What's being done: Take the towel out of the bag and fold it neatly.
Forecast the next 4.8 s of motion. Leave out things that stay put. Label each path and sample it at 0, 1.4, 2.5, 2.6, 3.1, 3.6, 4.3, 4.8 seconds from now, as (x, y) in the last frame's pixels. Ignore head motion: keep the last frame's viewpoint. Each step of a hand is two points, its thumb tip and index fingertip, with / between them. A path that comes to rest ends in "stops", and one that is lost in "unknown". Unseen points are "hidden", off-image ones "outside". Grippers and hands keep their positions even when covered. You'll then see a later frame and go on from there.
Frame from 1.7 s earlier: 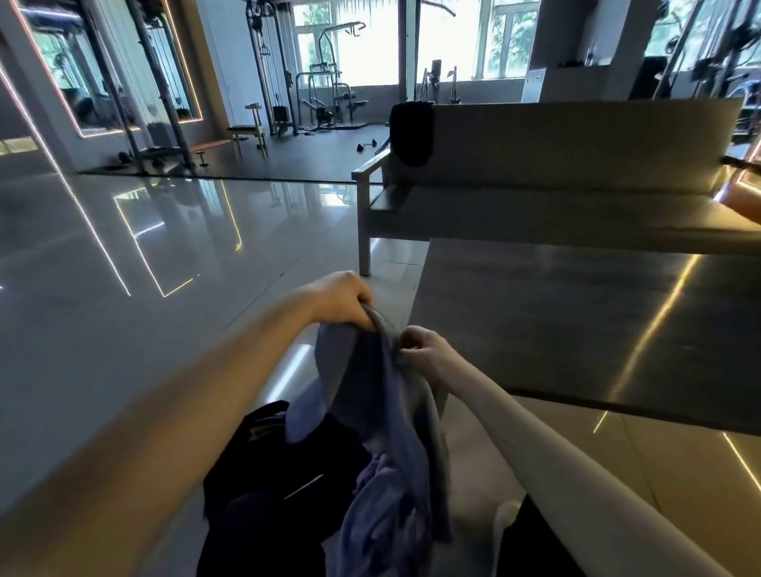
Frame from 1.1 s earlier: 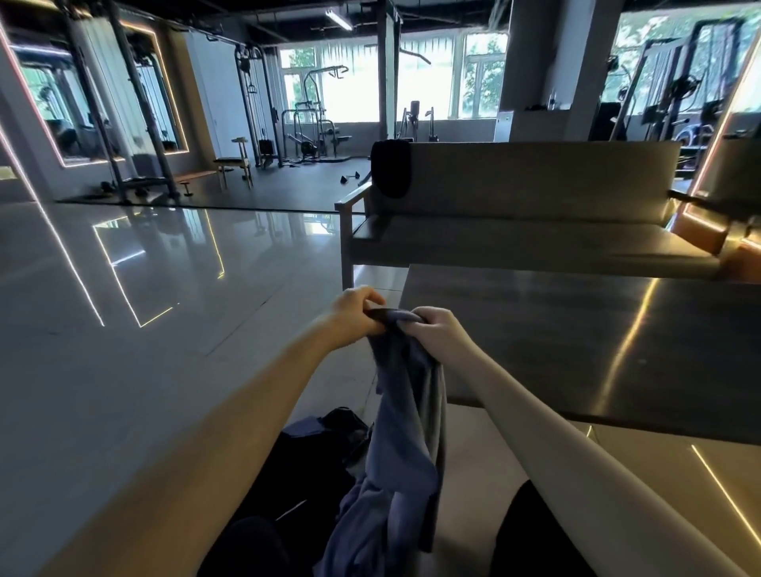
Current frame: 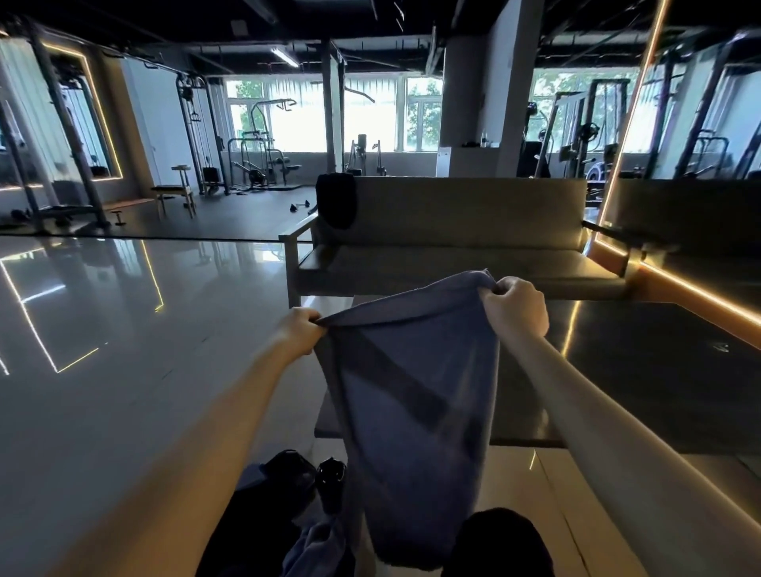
blue-gray towel: (414, 410) (421, 385) (414, 392) (416, 395) (416, 396) (413, 409) (416, 411) (416, 419)
left hand: (317, 331)/(323, 335) (374, 309)/(373, 313) (387, 372)/(385, 360) (387, 379)/(385, 367) (380, 403)/(376, 389) (355, 451)/(354, 434) (370, 481)/(366, 489) (358, 509)/(357, 523)
right hand: (486, 282)/(486, 294) (456, 310)/(451, 311) (445, 375)/(451, 364) (448, 383)/(455, 372) (457, 411)/(467, 397) (466, 458)/(482, 437) (474, 486)/(468, 482) (470, 530)/(468, 540)

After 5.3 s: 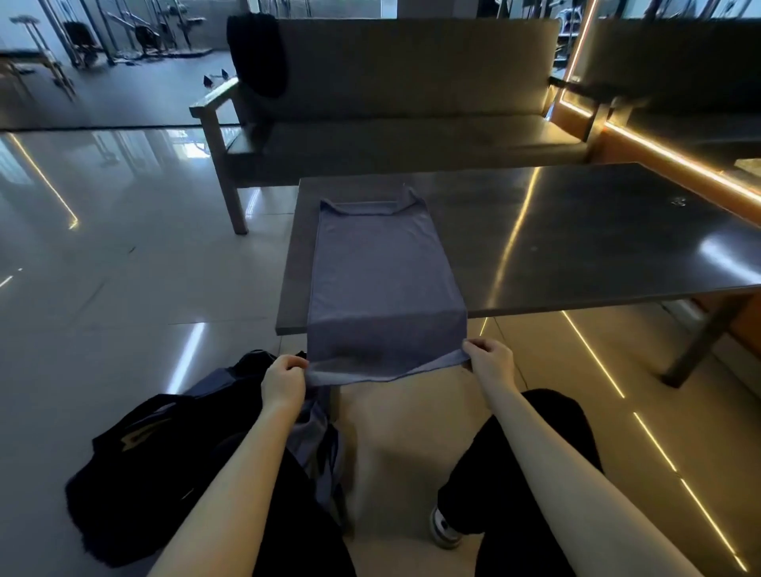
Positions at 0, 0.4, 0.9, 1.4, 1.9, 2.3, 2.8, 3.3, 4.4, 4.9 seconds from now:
blue-gray towel: (385, 297) (383, 293) (382, 287) (380, 265) (381, 267) (381, 268) (383, 270) (382, 268) (380, 285) (383, 289)
left hand: (298, 373)/(311, 368) (290, 370)/(310, 337) (304, 317)/(307, 328) (308, 272)/(313, 281) (317, 267)/(315, 277) (317, 266)/(312, 274) (328, 272)/(320, 261) (337, 279)/(323, 263) (327, 233)/(328, 236) (333, 214)/(335, 212)
right hand: (464, 344)/(461, 345) (471, 333)/(469, 309) (474, 296)/(467, 294) (463, 265)/(459, 273) (452, 258)/(448, 268) (446, 256)/(447, 268) (445, 264)/(452, 259) (439, 272)/(443, 262) (417, 230)/(416, 229) (402, 207)/(388, 189)

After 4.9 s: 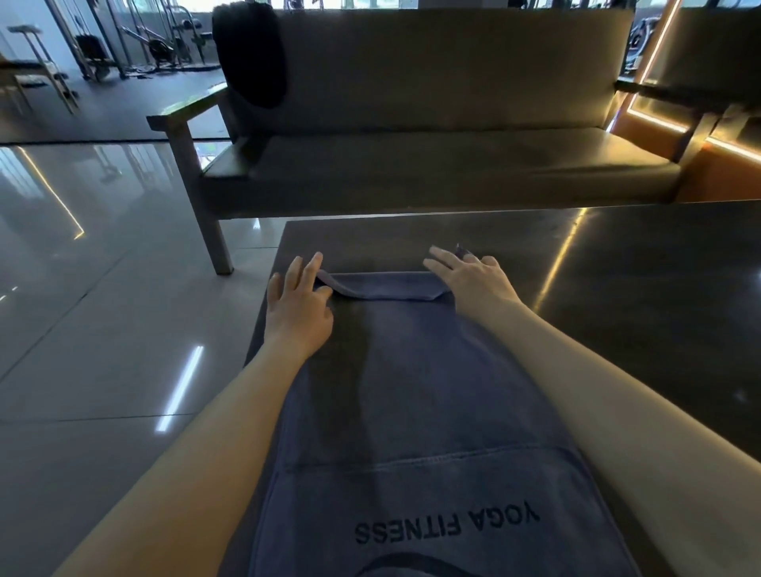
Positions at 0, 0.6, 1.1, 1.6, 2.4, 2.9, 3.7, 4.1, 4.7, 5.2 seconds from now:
blue-gray towel: (416, 440) (416, 443) (430, 450) (433, 479) (429, 473) (428, 466) (426, 466) (426, 468) (440, 525) outside
left hand: (328, 299)/(332, 293) (306, 304)/(310, 303) (298, 362)/(306, 363) (268, 477)/(280, 472) (310, 344)/(293, 337) (289, 326)/(299, 299) (318, 339)/(300, 308) (319, 348)/(314, 343) (283, 425)/(285, 427) outside
right hand: (452, 287)/(426, 254) (498, 294)/(500, 299) (536, 363)/(521, 366) (563, 436)/(548, 427) (523, 355)/(527, 346) (518, 334)/(510, 310) (505, 337)/(509, 308) (517, 343)/(511, 349) (595, 413)/(570, 403) (657, 562)/(629, 541)

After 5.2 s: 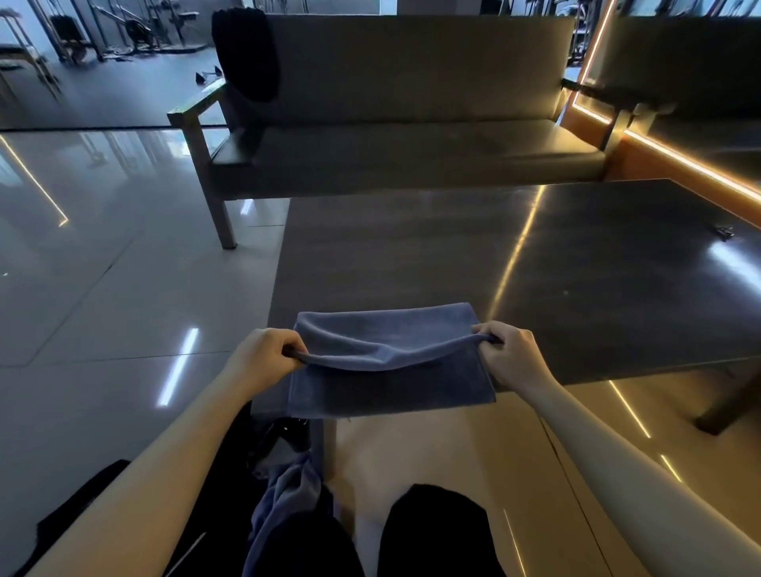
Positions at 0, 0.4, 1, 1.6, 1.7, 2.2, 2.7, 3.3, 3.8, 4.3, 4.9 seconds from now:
blue-gray towel: (390, 359) (390, 368) (391, 374) (392, 373) (391, 371) (391, 364) (391, 354) (389, 354) (397, 352) (403, 352) (437, 330)
left hand: (301, 364)/(306, 363) (294, 398)/(302, 396) (302, 436)/(314, 380) (302, 397)/(308, 390) (300, 393)/(308, 397) (299, 388)/(304, 392) (299, 392)/(306, 383) (295, 377)/(292, 364) (339, 370)/(328, 342) (365, 370)/(370, 359) (437, 368)/(438, 359)
right hand: (480, 338)/(472, 334) (486, 373)/(479, 361) (461, 437)/(471, 375) (470, 456)/(482, 391) (470, 453)/(484, 390) (491, 381)/(487, 361) (488, 365)/(478, 348) (465, 388)/(472, 365) (457, 351)/(455, 353) (335, 322)/(354, 330) (448, 298)/(448, 291)

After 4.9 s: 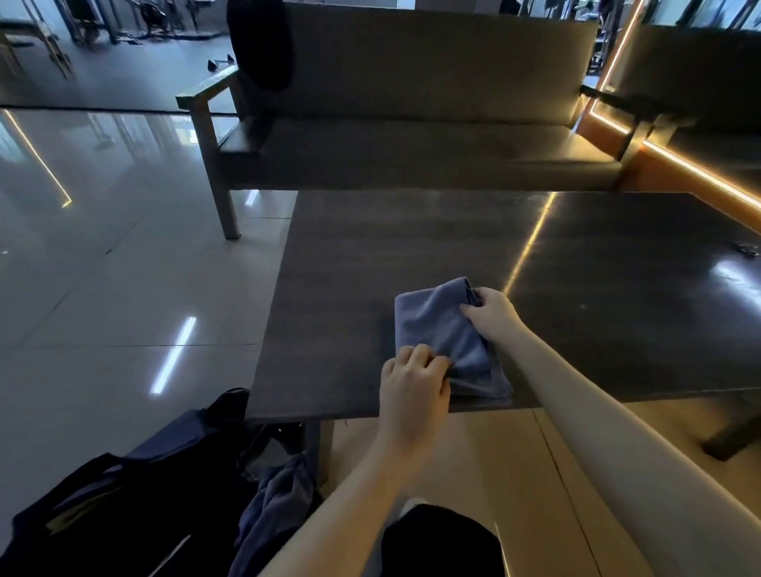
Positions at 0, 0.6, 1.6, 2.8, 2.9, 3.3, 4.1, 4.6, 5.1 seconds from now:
blue-gray towel: (449, 339) (457, 345) (442, 351) (513, 333) (514, 334) (532, 318) stops
left hand: (447, 379)/(449, 371) (481, 363)/(477, 376) (434, 352)/(419, 322) (523, 356)/(508, 323) (516, 354)/(502, 323) (451, 345)/(437, 318) (188, 432)/(166, 420) (199, 502)/(190, 499) (240, 526)/(236, 530)
right hand: (461, 305)/(460, 297) (488, 320)/(496, 289) (482, 357)/(497, 338) (563, 346)/(562, 324) (562, 345)/(561, 326) (498, 339)/(499, 328) (255, 429)/(246, 419) (225, 496)/(220, 486) (261, 505)/(261, 497)

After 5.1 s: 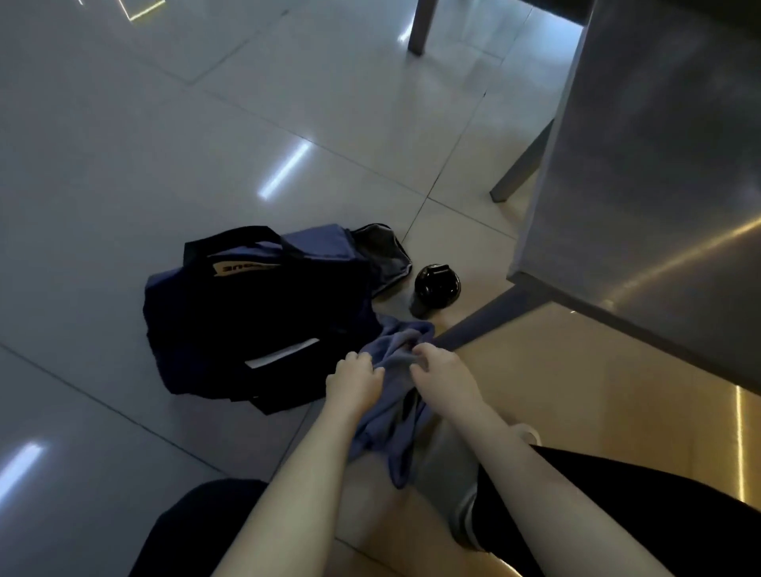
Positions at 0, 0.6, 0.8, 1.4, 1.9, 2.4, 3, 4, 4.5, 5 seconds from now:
blue-gray towel: (390, 399) (396, 388) (396, 388) (400, 387) (434, 423) (525, 575) outside outside hidden outside
left hand: (378, 363)/(368, 362) (379, 391)/(369, 377) (382, 383)/(375, 390) (386, 296)/(390, 309) (441, 211)/(442, 237) (422, 238)/(433, 235) (706, 494)/(689, 423) unknown
right hand: (417, 361)/(413, 351) (427, 386)/(426, 374) (428, 385)/(428, 371) (439, 371)/(438, 349) (472, 366)/(453, 357) (670, 244)/(661, 338) unknown

